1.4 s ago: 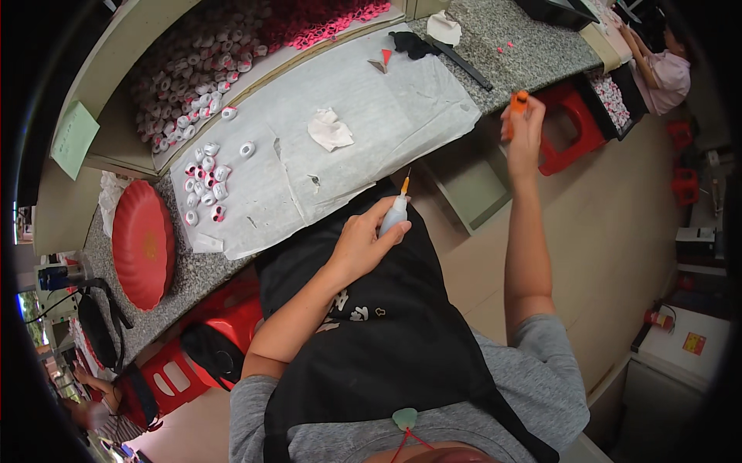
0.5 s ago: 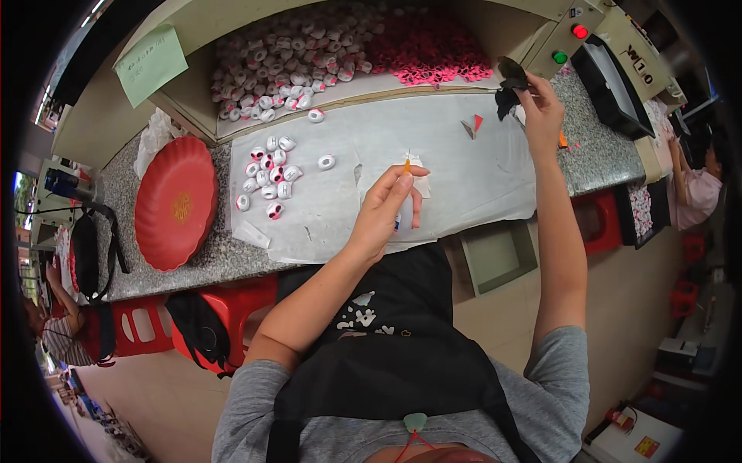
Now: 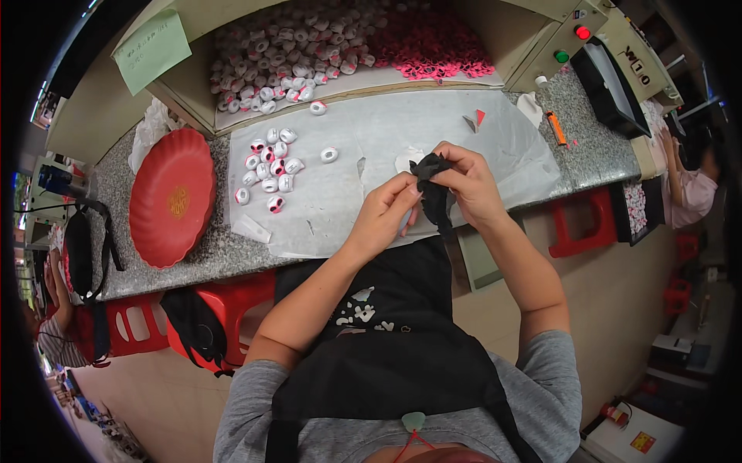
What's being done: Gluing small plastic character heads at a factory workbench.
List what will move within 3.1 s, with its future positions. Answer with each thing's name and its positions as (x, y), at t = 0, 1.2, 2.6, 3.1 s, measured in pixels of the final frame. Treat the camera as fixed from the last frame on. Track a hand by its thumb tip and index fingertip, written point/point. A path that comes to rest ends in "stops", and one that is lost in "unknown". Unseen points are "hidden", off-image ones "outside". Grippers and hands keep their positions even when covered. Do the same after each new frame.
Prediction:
translucent glue bottle with orange needle tip: (408, 212) (376, 220) (328, 194) (299, 197)
black wiping cloth: (432, 188) (501, 116) stops
long dark flat tool: hidden (541, 140) (523, 158) (523, 158)
left hand: (414, 185)/(424, 196) (387, 187)/(401, 196) (336, 172)/(344, 163) (302, 180)/(302, 172)
right hand: (433, 177)/(431, 168) (537, 158)/(550, 139) (667, 220)/(667, 206) (580, 223)/(583, 209)

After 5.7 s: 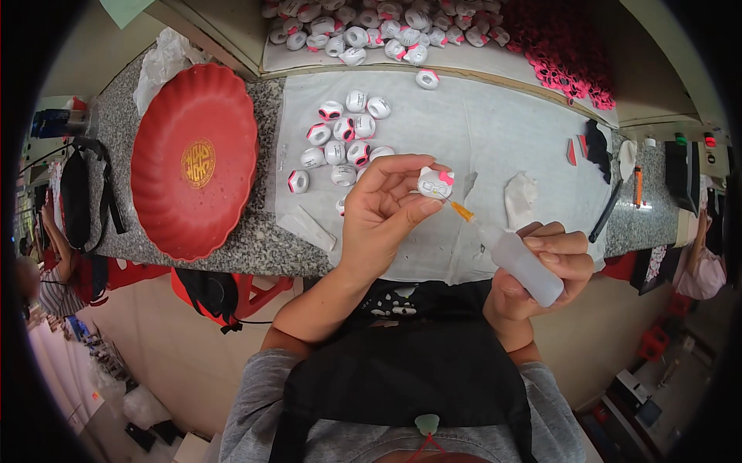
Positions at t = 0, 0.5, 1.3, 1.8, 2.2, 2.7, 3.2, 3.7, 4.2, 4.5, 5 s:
translucent glue bottle with orange needle tip: (522, 264) (518, 265) (519, 268) (523, 267) (522, 267) (519, 268) (514, 269) (523, 257) (568, 92) (529, 52) (530, 82)
white plastic cat head: (435, 183) (437, 182) (440, 186) (440, 187) (441, 188) (442, 190) (444, 193) (441, 188) (420, 177) stops
right hand: (492, 290)/(545, 255) (488, 293)/(542, 258) (489, 286)/(542, 264) (491, 281)/(545, 264) (489, 281)/(544, 264) (488, 282)/(542, 264) (485, 286)/(537, 266) (493, 271)/(550, 253) (544, 90)/(552, 69) (520, 51)/(522, 37) (517, 81)/(522, 69)

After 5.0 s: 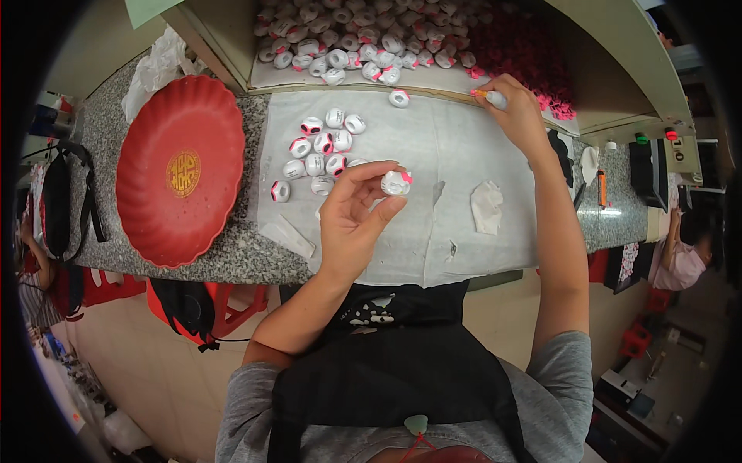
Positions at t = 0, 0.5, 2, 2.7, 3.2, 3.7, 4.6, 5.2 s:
translucent glue bottle with orange needle tip: (495, 100) (501, 120) (482, 213) (469, 225) (471, 230) (473, 227) (466, 224) (467, 228)
white plastic cat head: (397, 183) hidden (417, 198) (429, 216) (428, 223) (430, 210) (427, 208) (422, 218)
tiny pink plastic sunglasses: (475, 94) (477, 124) (423, 208) (428, 224) (432, 228) (429, 219) (426, 217) (423, 227)
right hand: (483, 99)/(487, 88) (483, 124)/(485, 113) (436, 212)/(444, 206) (424, 233)/(429, 197) (424, 238)/(431, 207) (430, 227)/(429, 191) (432, 222)/(423, 190) (426, 234)/(421, 199)

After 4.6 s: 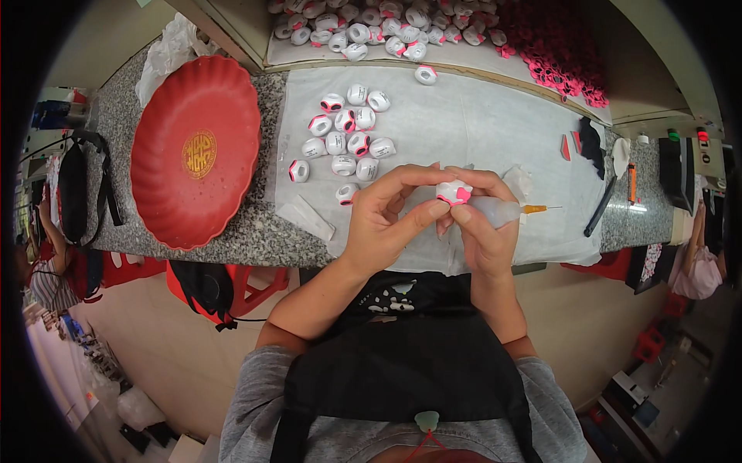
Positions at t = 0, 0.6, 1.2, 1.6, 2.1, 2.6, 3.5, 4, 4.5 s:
translucent glue bottle with orange needle tip: (494, 211) (495, 216) (504, 199) (504, 205) (511, 203) (512, 198) (537, 254) (517, 261) (515, 266)
white plastic cat head: (453, 192) (447, 203) (395, 159) (395, 154) (396, 147) stops
white plastic cat head: hidden hidden hidden hidden hidden (466, 101) (432, 177) (435, 182) (434, 183)
left hand: (440, 207)/(443, 176) (439, 221)/(437, 190) (397, 166)/(412, 141) (425, 147)/(424, 116) (491, 55)/(511, 50) (471, 115)/(481, 95) (427, 196)/(423, 153) (431, 201)/(427, 156) (430, 204)/(430, 159)
right hand: (458, 207)/(449, 172) (451, 220)/(447, 182) (472, 189)/(483, 148) (466, 194)/(475, 164) (478, 191)/(496, 154) (494, 205)/(511, 180) (519, 277)/(558, 240) (474, 281)/(536, 252) (490, 280)/(535, 257)

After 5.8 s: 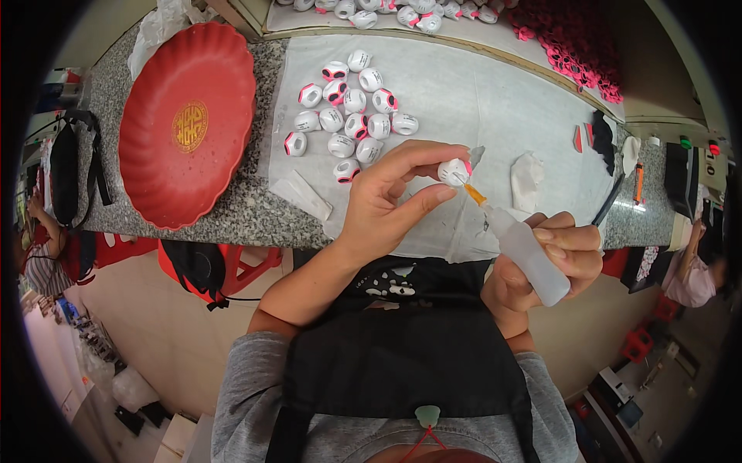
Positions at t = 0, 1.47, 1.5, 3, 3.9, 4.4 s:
translucent glue bottle with orange needle tip: (529, 257) (535, 36) (537, 35) (522, 196) (509, 200) (510, 202)
white plastic cat head: (454, 172) (413, 143) (413, 143) (459, 175) (461, 191) (462, 185)
tiny pink plastic sunglasses: hidden (515, 34) (514, 34) (460, 183) (462, 198) (463, 193)
left hand: (449, 193)/(458, 152) (416, 167)/(402, 120) (416, 167)/(402, 120) (451, 196)/(459, 158) (448, 202)/(458, 177) (448, 198)/(459, 168)
right hand: (496, 271)/(552, 250) (517, 35)/(539, 40) (521, 37)/(539, 41) (470, 187)/(483, 180) (456, 209)/(472, 182) (462, 205)/(471, 174)

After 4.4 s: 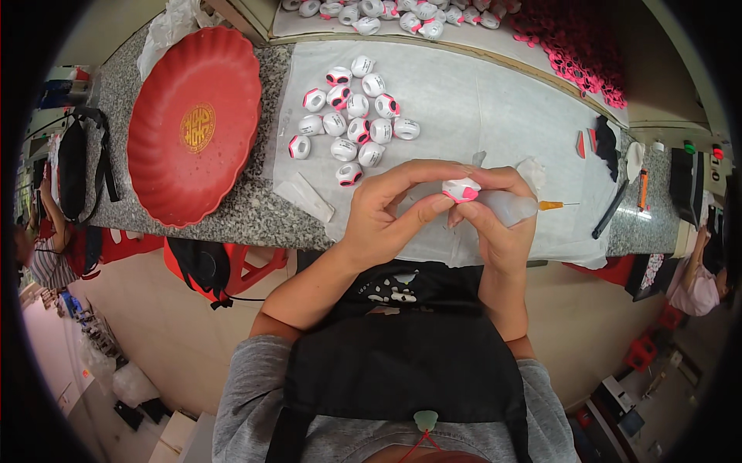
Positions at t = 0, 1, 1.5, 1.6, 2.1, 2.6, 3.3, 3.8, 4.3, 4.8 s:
translucent glue bottle with orange needle tip: (509, 207) (516, 233) (515, 197) (517, 193) (521, 191) (577, 214) (524, 262) stops
white plastic cat head: (460, 190) (469, 224) (418, 130) stops
white plastic cat head: hidden hidden hidden hidden (458, 1) (444, 159) (442, 164) (441, 168) (442, 170) (437, 166)
tiny pink plastic sunglasses: (461, 198) (472, 232) (420, 132) (421, 134) (421, 134) hidden hidden hidden hidden hidden
left hand: (446, 203)/(458, 173) (456, 238)/(462, 214) (423, 133)/(427, 111) (435, 92)/(437, 66) (462, 14)/outside (436, 175)/(441, 137) unknown
right hand: (460, 210)/(470, 179) (468, 239)/(481, 210) (480, 184)/(503, 147) (478, 184)/(512, 144) (501, 195)/(531, 156) (561, 228)/(575, 195) (487, 277)/(543, 250) stops

